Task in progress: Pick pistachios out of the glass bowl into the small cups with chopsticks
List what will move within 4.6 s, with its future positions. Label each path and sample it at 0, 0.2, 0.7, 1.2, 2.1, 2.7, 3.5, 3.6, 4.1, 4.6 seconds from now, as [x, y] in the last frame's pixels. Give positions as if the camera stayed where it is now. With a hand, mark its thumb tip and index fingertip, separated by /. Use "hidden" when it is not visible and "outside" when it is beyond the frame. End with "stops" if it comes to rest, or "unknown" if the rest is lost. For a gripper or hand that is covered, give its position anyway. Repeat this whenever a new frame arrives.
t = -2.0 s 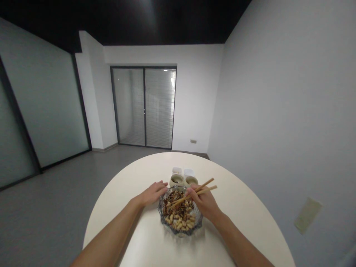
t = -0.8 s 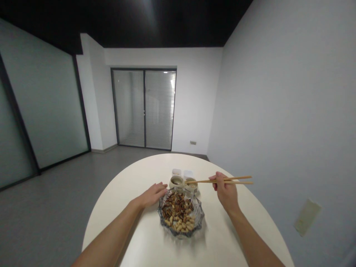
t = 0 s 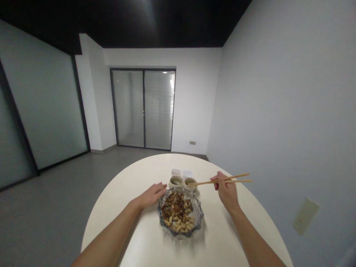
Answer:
pair of wooden chopsticks: [219, 182] [215, 186] [209, 189] [212, 187] [221, 181] [207, 172] stops
pistachio: hidden [188, 206] [189, 206] [188, 201] [191, 183] hidden hidden hidden hidden hidden
right hand: [218, 171]/[210, 181] [210, 176]/[205, 189] [202, 180]/[200, 193] [206, 177]/[203, 190] [219, 172]/[211, 181] [205, 164]/[199, 171] [205, 157]/[199, 168] [205, 158]/[200, 168] stops

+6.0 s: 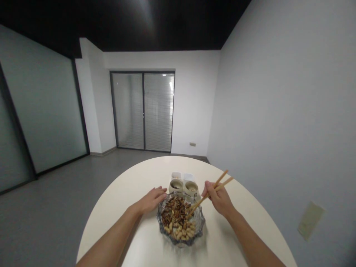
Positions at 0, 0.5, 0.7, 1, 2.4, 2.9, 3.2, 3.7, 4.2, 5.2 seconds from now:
pair of wooden chopsticks: [209, 194] [208, 195] [208, 194] [212, 181] [210, 199] [209, 199] [209, 198] [209, 197] [216, 190] [218, 190]
pistachio: [189, 216] [190, 216] [187, 215] [183, 190] hidden hidden hidden hidden hidden hidden
pistachio: hidden hidden hidden hidden [189, 225] [189, 225] [189, 222] [188, 220] [187, 201] hidden
right hand: [205, 182]/[202, 199] [199, 185]/[199, 201] [203, 181]/[201, 197] [211, 171]/[204, 183] [206, 185]/[203, 203] [201, 187]/[202, 204] [201, 187]/[201, 203] [202, 186]/[201, 201] [215, 179]/[208, 191] [218, 179]/[210, 190]

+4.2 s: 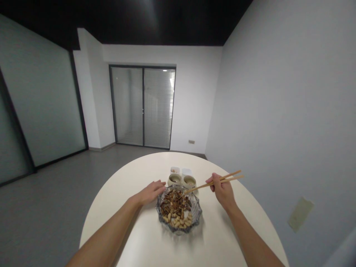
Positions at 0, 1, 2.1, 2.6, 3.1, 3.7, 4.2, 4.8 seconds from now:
pair of wooden chopsticks: [214, 182] [216, 183] [208, 188] [209, 190] [207, 191] [218, 179] [220, 179] [209, 191]
pistachio: hidden hidden [189, 216] [189, 216] [189, 216] [189, 181] hidden hidden
right hand: [213, 173]/[206, 184] [216, 172]/[208, 183] [204, 176]/[202, 190] [205, 177]/[203, 193] [201, 180]/[201, 195] [218, 170]/[210, 179] [219, 170]/[211, 177] [204, 178]/[202, 194]

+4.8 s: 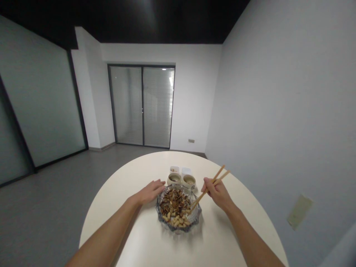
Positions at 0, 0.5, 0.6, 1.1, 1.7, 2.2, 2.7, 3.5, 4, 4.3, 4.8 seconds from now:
pair of wooden chopsticks: [208, 190] [207, 190] [208, 190] [207, 190] [217, 179] [216, 184] [204, 193] [206, 191] [218, 180] [221, 178] [216, 184]
pistachio: [188, 214] [188, 214] [188, 213] [188, 212] [189, 181] hidden hidden hidden hidden hidden hidden
pistachio: hidden hidden hidden hidden hidden hidden [186, 218] [189, 216] [189, 188] hidden hidden
right hand: [203, 177]/[201, 193] [201, 178]/[202, 194] [201, 179]/[202, 195] [200, 179]/[201, 195] [213, 170]/[207, 179] [217, 171]/[209, 185] [198, 180]/[197, 196] [202, 177]/[201, 194] [219, 169]/[210, 180] [223, 169]/[212, 177] [220, 170]/[211, 184]

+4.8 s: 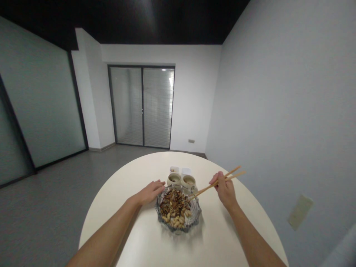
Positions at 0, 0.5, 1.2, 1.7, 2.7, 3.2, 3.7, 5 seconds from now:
pair of wooden chopsticks: [215, 184] [207, 189] [206, 189] [205, 189] [204, 191] [204, 191] [217, 181] [199, 191]
pistachio: hidden hidden hidden hidden [185, 213] [184, 212] [187, 186] hidden
right hand: [219, 171]/[211, 184] [203, 176]/[200, 194] [202, 176]/[199, 192] [200, 176]/[198, 191] [200, 177]/[199, 193] [199, 178]/[199, 193] [216, 171]/[208, 181] [195, 180]/[193, 192]

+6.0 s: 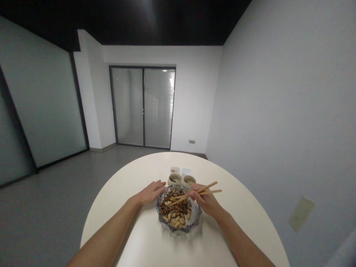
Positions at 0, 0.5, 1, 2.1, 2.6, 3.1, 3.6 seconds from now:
pair of wooden chopsticks: [194, 195] [199, 190] [200, 169] [195, 188] [195, 188] [198, 186] [203, 173]
pistachio: [169, 204] [170, 197] [178, 166] hidden hidden hidden hidden
pistachio: hidden hidden hidden [173, 201] [174, 200] [171, 197] [175, 174]
right hand: [190, 190]/[188, 200] [194, 183]/[190, 193] [195, 163]/[190, 170] [188, 182]/[187, 192] [188, 182]/[188, 192] [192, 178]/[189, 189] [199, 165]/[194, 173]

